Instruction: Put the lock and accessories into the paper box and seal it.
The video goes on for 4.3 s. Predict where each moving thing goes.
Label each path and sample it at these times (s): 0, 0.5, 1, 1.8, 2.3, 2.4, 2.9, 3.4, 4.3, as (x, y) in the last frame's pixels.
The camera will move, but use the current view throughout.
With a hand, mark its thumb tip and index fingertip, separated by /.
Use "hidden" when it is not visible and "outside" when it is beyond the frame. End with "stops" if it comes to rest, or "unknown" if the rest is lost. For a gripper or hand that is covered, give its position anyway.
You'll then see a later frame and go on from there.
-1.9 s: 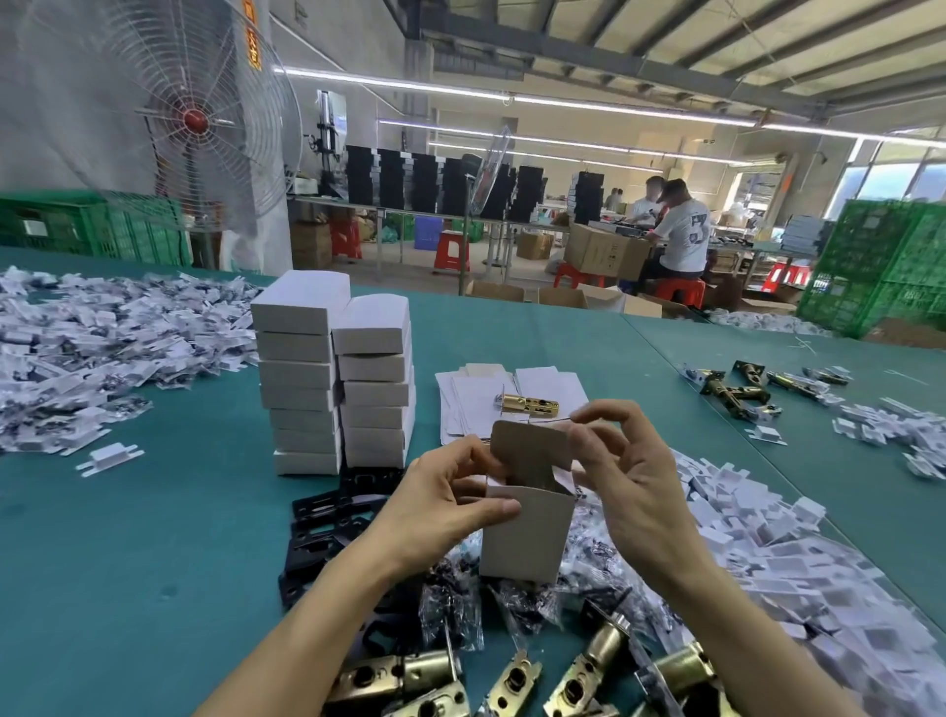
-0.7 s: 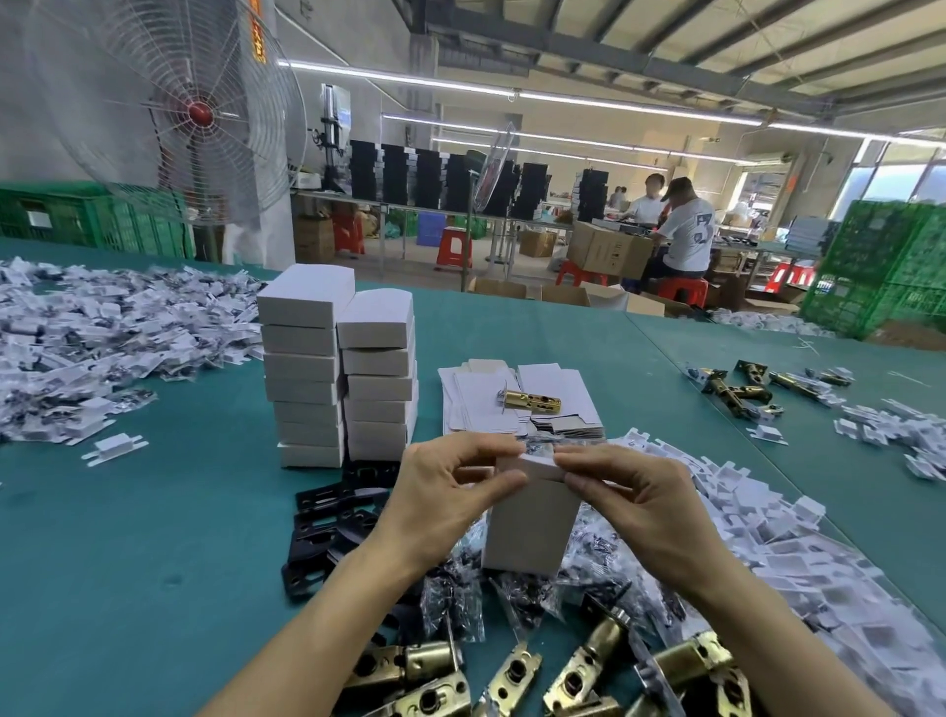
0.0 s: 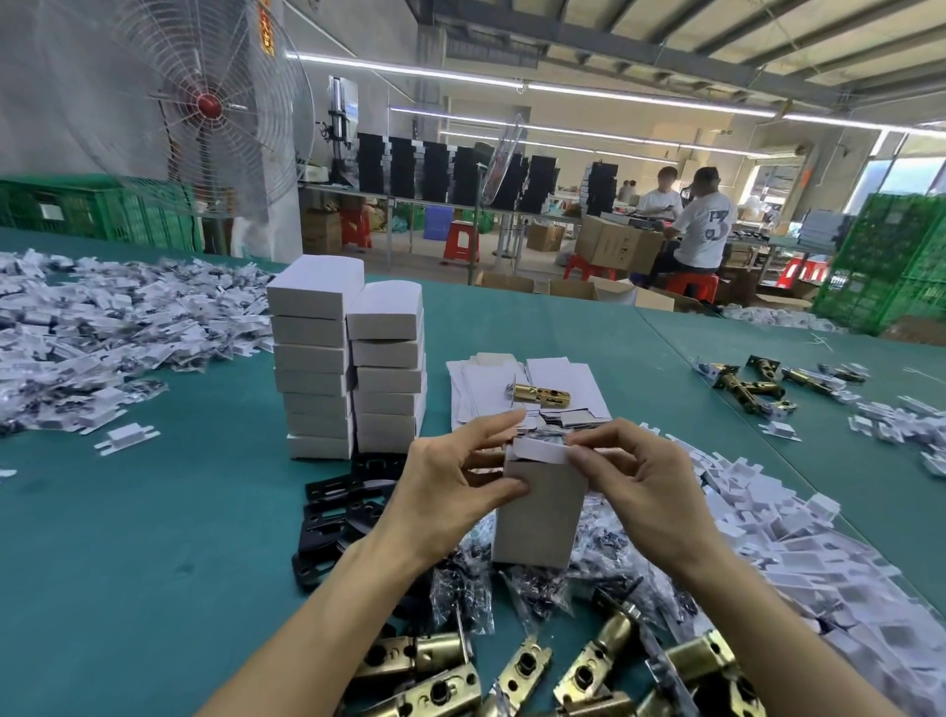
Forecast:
white paper box: (538, 506) (539, 505) (538, 504) (536, 508) (536, 507) (537, 507) (536, 508) (537, 507) (498, 421)
left hand: (524, 490)/(527, 404) (525, 488)/(521, 408) (529, 458)/(514, 439) (530, 484)/(530, 447) (532, 480)/(528, 441) (532, 481)/(528, 444) (527, 484)/(526, 448) (531, 482)/(537, 455) (474, 389)/(472, 382)
right hand: (571, 454)/(567, 447) (566, 453)/(559, 449) (568, 451)/(567, 453) (572, 480)/(547, 454) (568, 474)/(545, 454) (568, 475)/(540, 452) (571, 475)/(536, 452) (574, 483)/(562, 465) (531, 395)/(531, 374)

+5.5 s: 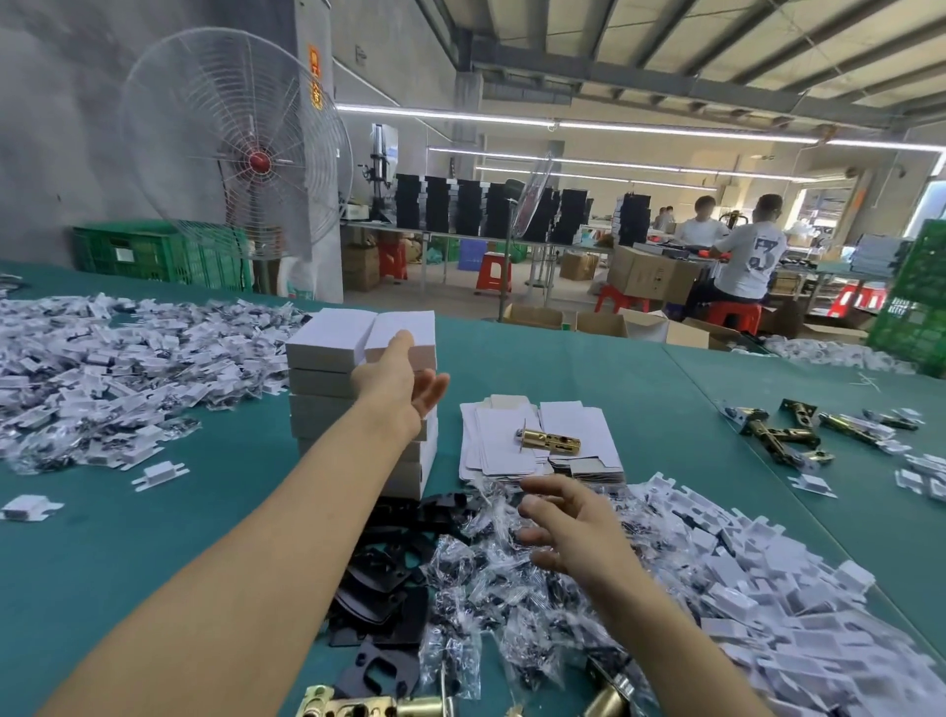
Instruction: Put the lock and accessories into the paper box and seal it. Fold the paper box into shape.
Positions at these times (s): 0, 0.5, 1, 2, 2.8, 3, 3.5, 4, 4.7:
white paper box: hidden hidden hidden (492, 416) (504, 426) (506, 426) (506, 424) (506, 418) (580, 413)
brass door latch: (550, 442) (550, 442) (550, 442) (542, 440) (566, 435) (571, 433) (569, 433) (567, 435) hidden
left hand: (409, 331)/(397, 353) (401, 328)/(380, 363) (377, 333)/(395, 358) (521, 443)/(509, 434) (529, 461)/(512, 453) (534, 465)/(511, 452) (538, 442)/(512, 446) (506, 418)/(498, 431) (477, 381)/(479, 397)
right hand: (525, 502)/(517, 485) (518, 507)/(510, 495) (517, 518)/(509, 504) (547, 448)/(549, 442) (568, 438)/(565, 441) (572, 435)/(569, 438) (572, 437)/(568, 438) (571, 436)/(569, 433) (543, 454)/(549, 455)

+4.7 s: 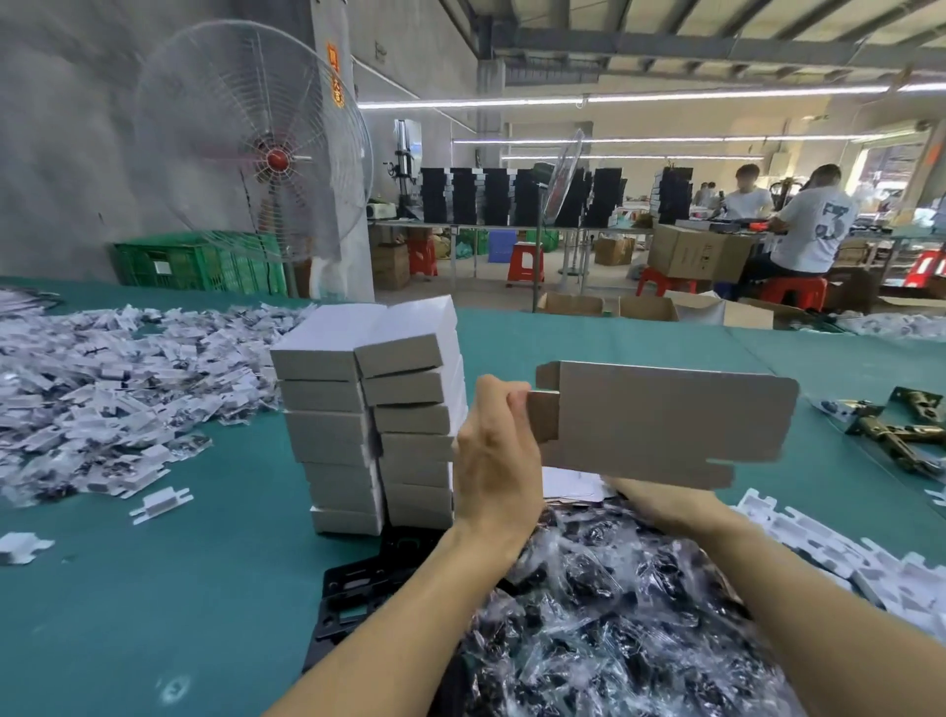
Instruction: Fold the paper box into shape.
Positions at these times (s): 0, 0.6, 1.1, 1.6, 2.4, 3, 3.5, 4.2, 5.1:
white paper box: (658, 423) (592, 457) (537, 506) (500, 496) (526, 504) (562, 534) (541, 552) (542, 540) (522, 565)
left hand: (516, 385)/(519, 405) (472, 458)/(474, 505) (516, 468)/(521, 507) (526, 457)/(484, 441) (592, 567)/(527, 428) (598, 571)/(558, 498) (590, 604)/(558, 458) (611, 583)/(546, 463) (598, 575)/(553, 500)
right hand: (601, 468)/(606, 467) (670, 427)/(673, 424) (542, 488)/(554, 425) (522, 587)/(523, 516) (589, 563)/(609, 468) (569, 557)/(543, 498) (578, 526)/(588, 495) (559, 542)/(541, 511) (533, 549)/(520, 504)

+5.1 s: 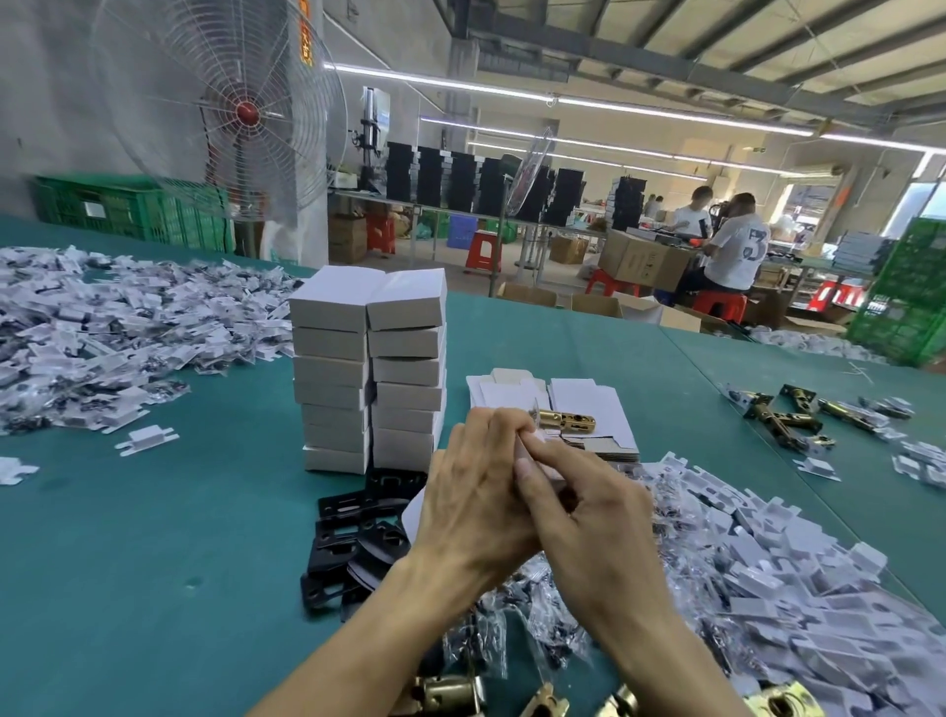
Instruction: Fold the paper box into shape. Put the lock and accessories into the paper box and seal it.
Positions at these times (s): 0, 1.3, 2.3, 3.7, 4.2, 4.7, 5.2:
white paper box: (510, 473) (500, 392) (511, 442) (544, 458) (521, 425) (537, 436) (569, 463)
brass door latch: (436, 696) (436, 696) (616, 475) hidden hidden hidden hidden
small white plastic insert: hidden hidden hidden hidden hidden (746, 571) (691, 364)
left hand: (567, 477)/(534, 429) (556, 396)/(498, 356) (559, 498)/(519, 401) (559, 478)/(590, 457) (546, 433)/(523, 399) (565, 475)/(559, 435) (580, 498)/(580, 479)
right hand: (519, 461)/(510, 430) (433, 661)/(431, 633) (623, 462)/(648, 397) (594, 434)/(580, 398) (742, 510)/(711, 492) (750, 578)/(743, 573) (696, 352)/(676, 298)

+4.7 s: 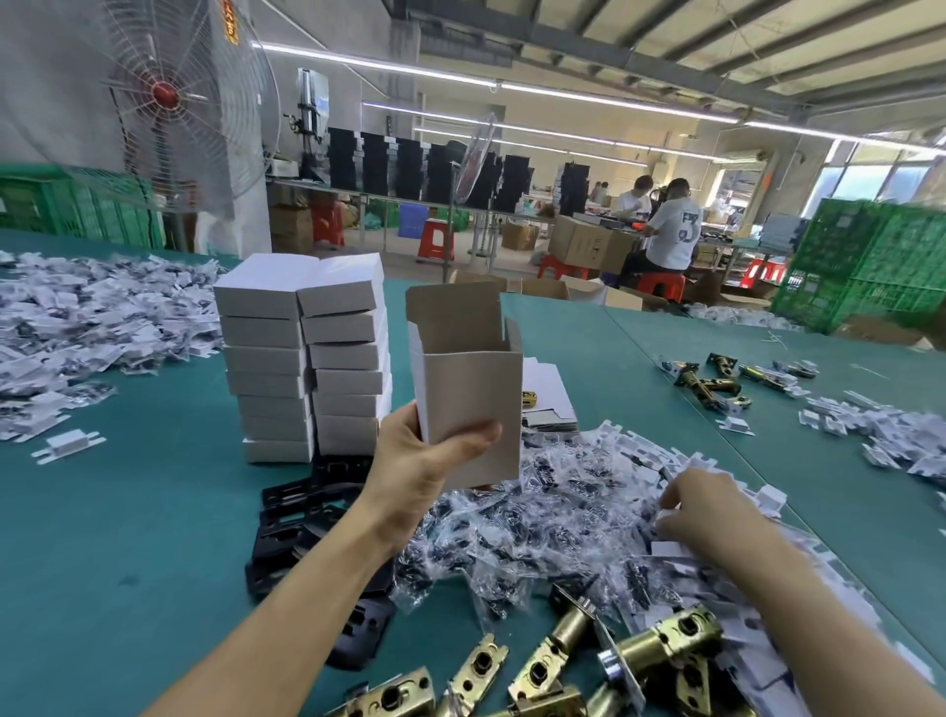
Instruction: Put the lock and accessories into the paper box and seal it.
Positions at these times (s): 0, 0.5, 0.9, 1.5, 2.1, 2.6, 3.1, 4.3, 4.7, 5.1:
white paper box: (467, 407) (499, 430) (506, 422) (498, 414) (402, 350) (411, 339) (426, 352) (474, 401) (476, 404) (445, 395)
small white plastic insert: (668, 517) (593, 328) (537, 357) hidden hidden hidden hidden hidden hidden hidden
black strike plate: hidden hidden hidden hidden (371, 551) (350, 553) (426, 482) hidden hidden hidden
left hand: (494, 441)/(488, 404) (510, 460)/(510, 444) (521, 474)/(518, 433) (516, 461)/(502, 421) (417, 371)/(382, 354) (422, 358)/(400, 352) (430, 373)/(416, 362) (472, 433)/(466, 392) (480, 436)/(469, 396) (455, 403)/(432, 383)
right hand: (671, 524)/(667, 520) (596, 317)/(577, 268) (536, 369)/(527, 312) (547, 385)/(536, 366) (348, 574)/(362, 527) (336, 561)/(343, 527) (429, 482)/(425, 484) (508, 346)/(495, 344) (503, 344)/(494, 346) (543, 500)/(544, 460)

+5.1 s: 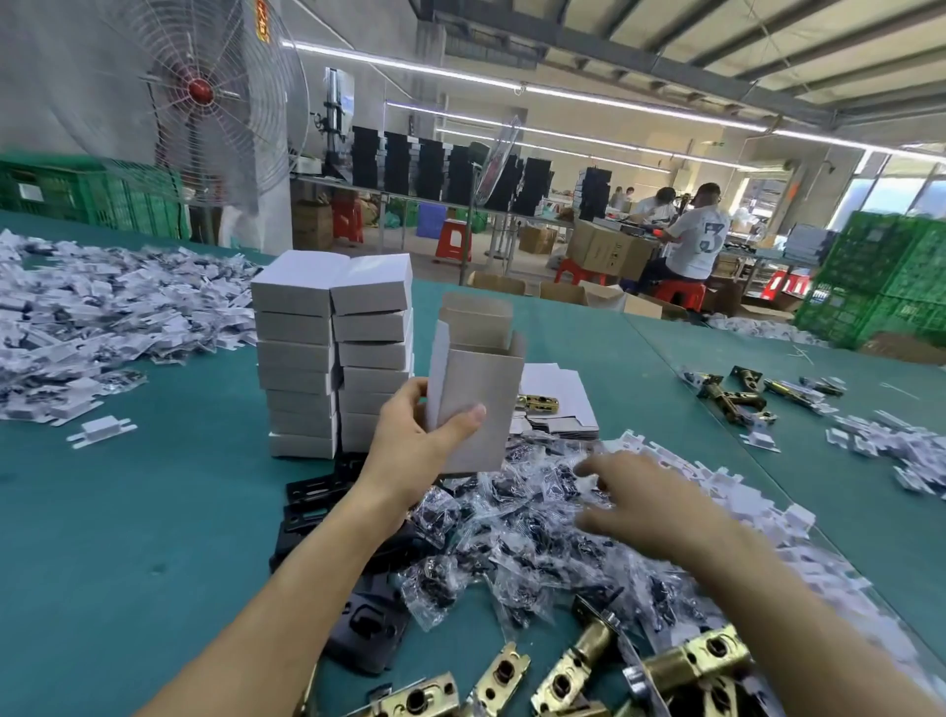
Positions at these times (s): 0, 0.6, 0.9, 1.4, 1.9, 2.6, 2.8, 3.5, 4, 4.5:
white paper box: (475, 399) (499, 416) (513, 431) (518, 435) (523, 446) (530, 493) (530, 497) (523, 499) stops
small clear bag of screws: hidden (585, 448) (572, 344) (514, 389) hidden hidden hidden hidden hidden hidden
left hand: (485, 407)/(461, 386) (499, 427)/(498, 396) (510, 443)/(513, 413) (520, 451)/(523, 417) (522, 458)/(526, 426) (532, 489)/(536, 454) (526, 473)/(507, 426) (526, 470)/(530, 423) (504, 445)/(526, 439) (522, 484)/(527, 464)
right hand: (568, 509)/(569, 469) (583, 444)/(573, 434) (581, 351)/(590, 319) (524, 386)/(507, 380) (527, 420)/(518, 413) (548, 477)/(528, 450) (548, 473)/(533, 470) (546, 492)/(550, 467) (535, 481)/(515, 454) (543, 470)/(527, 458)

